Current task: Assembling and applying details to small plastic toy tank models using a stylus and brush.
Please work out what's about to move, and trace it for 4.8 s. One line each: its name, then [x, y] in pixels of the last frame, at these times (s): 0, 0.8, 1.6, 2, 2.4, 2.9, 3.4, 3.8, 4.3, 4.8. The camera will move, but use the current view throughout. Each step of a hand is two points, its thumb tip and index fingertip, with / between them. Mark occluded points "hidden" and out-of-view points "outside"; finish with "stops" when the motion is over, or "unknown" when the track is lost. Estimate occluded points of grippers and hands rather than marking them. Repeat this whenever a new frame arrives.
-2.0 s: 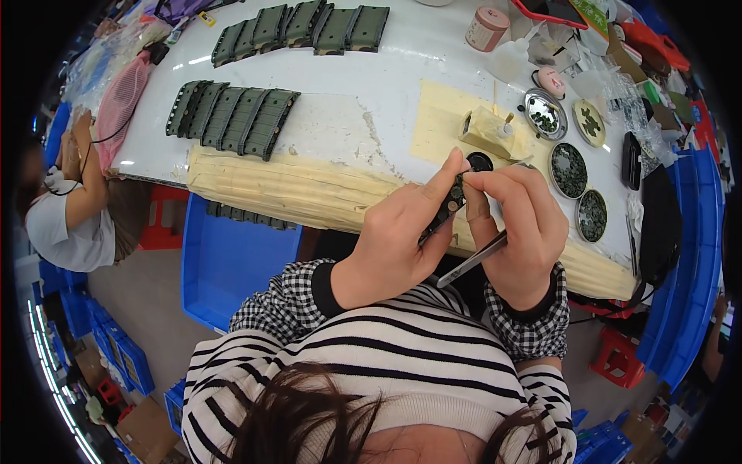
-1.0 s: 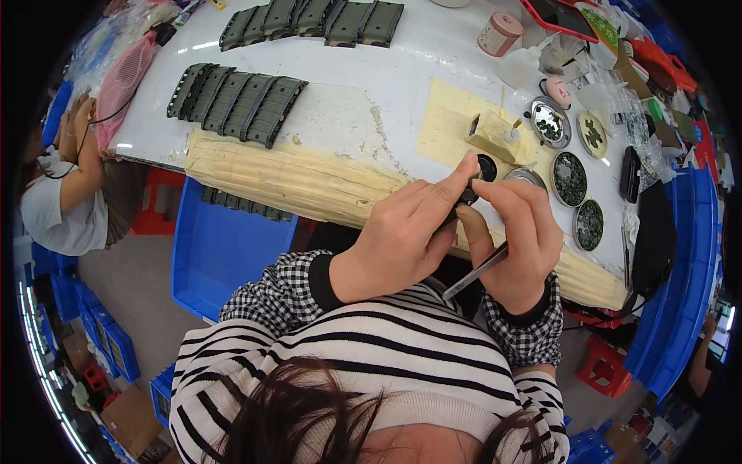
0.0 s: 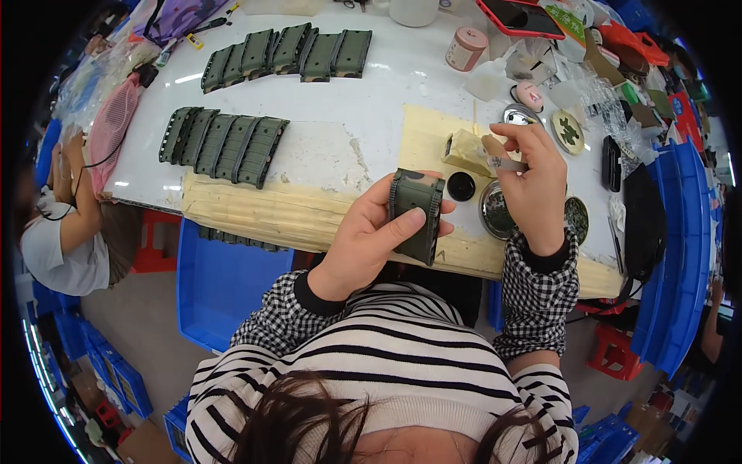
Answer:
green camouflage tank hull panel: [415, 216] [425, 237] [424, 218] [414, 214] [408, 214] [406, 213] [412, 207] [328, 180] [186, 126] hidden
metal tweezers: [510, 166] [562, 213] [541, 189] [568, 235] [535, 217] [547, 206] [503, 175] [558, 224] [546, 224] [550, 235]
thin glue applicator stylus: [496, 139] [484, 178] [503, 147] [512, 179] [470, 181] [480, 174] [487, 139] stops
left hand: [420, 211]/[430, 175] [413, 209]/[451, 189] [402, 181]/[438, 170] [427, 231]/[408, 159] [424, 238]/[401, 154] [423, 235]/[398, 154] [388, 213]/[420, 181] [366, 207]/[333, 143] [202, 126]/[179, 112] [236, 54]/[218, 56]
right hand: [503, 150]/[498, 131] [512, 172]/[495, 160] [513, 146]/[517, 144] [535, 174]/[527, 164] [489, 177]/[479, 166] [503, 163]/[493, 156] [494, 145]/[500, 130] [533, 180]/[530, 163] [517, 185]/[512, 179] [520, 194]/[517, 189]

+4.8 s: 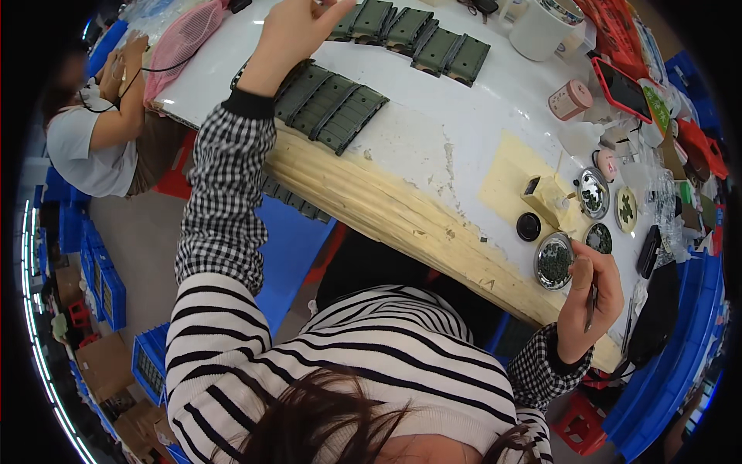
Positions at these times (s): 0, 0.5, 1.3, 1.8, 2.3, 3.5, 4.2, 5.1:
green camouflage tank hull panel: [332, 20] [340, 20] [458, 194] [468, 221] [495, 264] [493, 273] [491, 253] [459, 210]
metal tweezers: [591, 299] [611, 347] [591, 279] [590, 277] [552, 321] [573, 294] [589, 278] [589, 278]
left hand: [354, 14]/[332, 8] [378, 1]/outside [475, 177]/[487, 165] [487, 206]/[490, 161] [506, 226]/[513, 254] [509, 233]/[512, 259] [500, 241]/[517, 205] [468, 203]/[478, 185]
right hand: [580, 255]/[577, 249] [642, 359]/[602, 287] [574, 254]/[571, 249] [572, 253]/[568, 248] [523, 305]/[538, 271] [550, 278]/[535, 262] [589, 264]/[563, 250] [578, 254]/[560, 244]

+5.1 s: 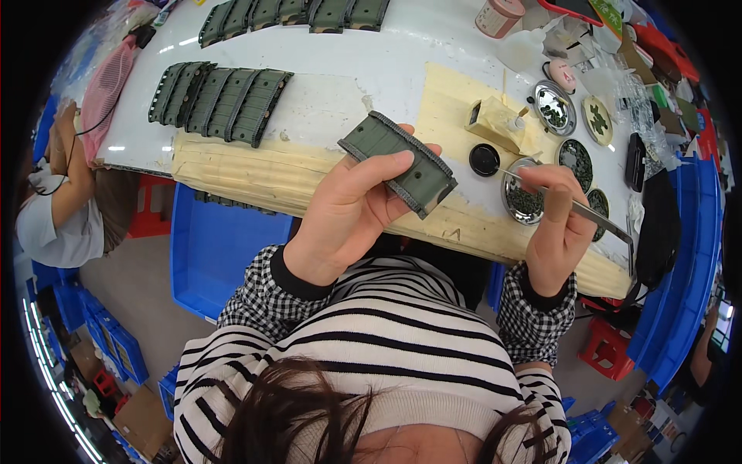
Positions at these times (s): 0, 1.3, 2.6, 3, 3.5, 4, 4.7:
green camouflage tank hull panel: [399, 164] [408, 170] [418, 174] [419, 178] [422, 171] [425, 168] [429, 171]
metal tweezers: [570, 205] [538, 244] [538, 258] [540, 263] [537, 271] [542, 275] [545, 280]
left hand: [399, 153]/[410, 131] [411, 161]/[423, 138] [418, 162]/[435, 138] [421, 166]/[436, 143] [424, 165]/[440, 132] [425, 163]/[441, 129] [429, 168]/[444, 133]
right hand: [550, 180]/[525, 172] [494, 216]/[482, 199] [498, 239]/[488, 215] [491, 247]/[488, 217] [485, 257]/[490, 225] stops

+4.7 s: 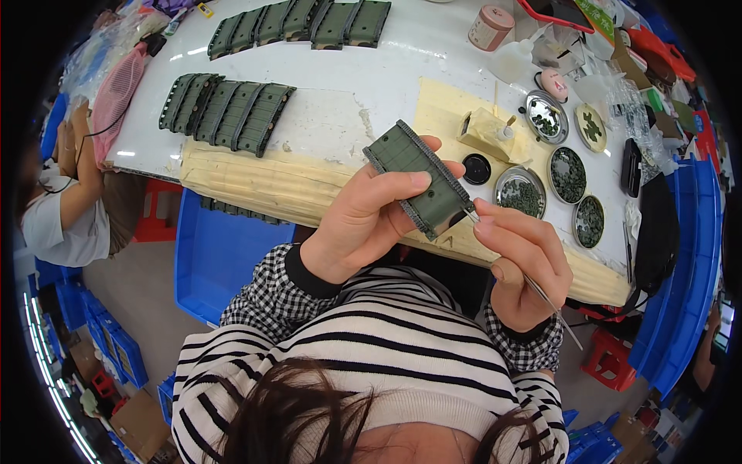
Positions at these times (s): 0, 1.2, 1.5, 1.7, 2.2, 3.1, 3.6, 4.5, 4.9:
green camouflage tank hull panel: [420, 180] [425, 176] [403, 124] [404, 108] [416, 109] [417, 172] [449, 200] [453, 217] [453, 219]
metal tweezers: [531, 281] [533, 271] [580, 265] [563, 280] [556, 284] [564, 201] [542, 266] [508, 281] [508, 282]
left hand: [419, 176]/[435, 144] [416, 162]/[438, 131] [337, 96]/[397, 89] [340, 86]/[422, 97] [352, 84]/[429, 108] [420, 176]/[413, 126] [451, 181]/[459, 199] [449, 175]/[467, 199] [450, 176]/[464, 203]
right hand: [475, 258]/[479, 226] [479, 261]/[489, 222] [589, 291]/[550, 218] [543, 278]/[528, 229] [498, 262]/[516, 226] [537, 185]/[532, 181] [495, 243]/[508, 211] [460, 261]/[472, 216] [458, 263]/[470, 215]

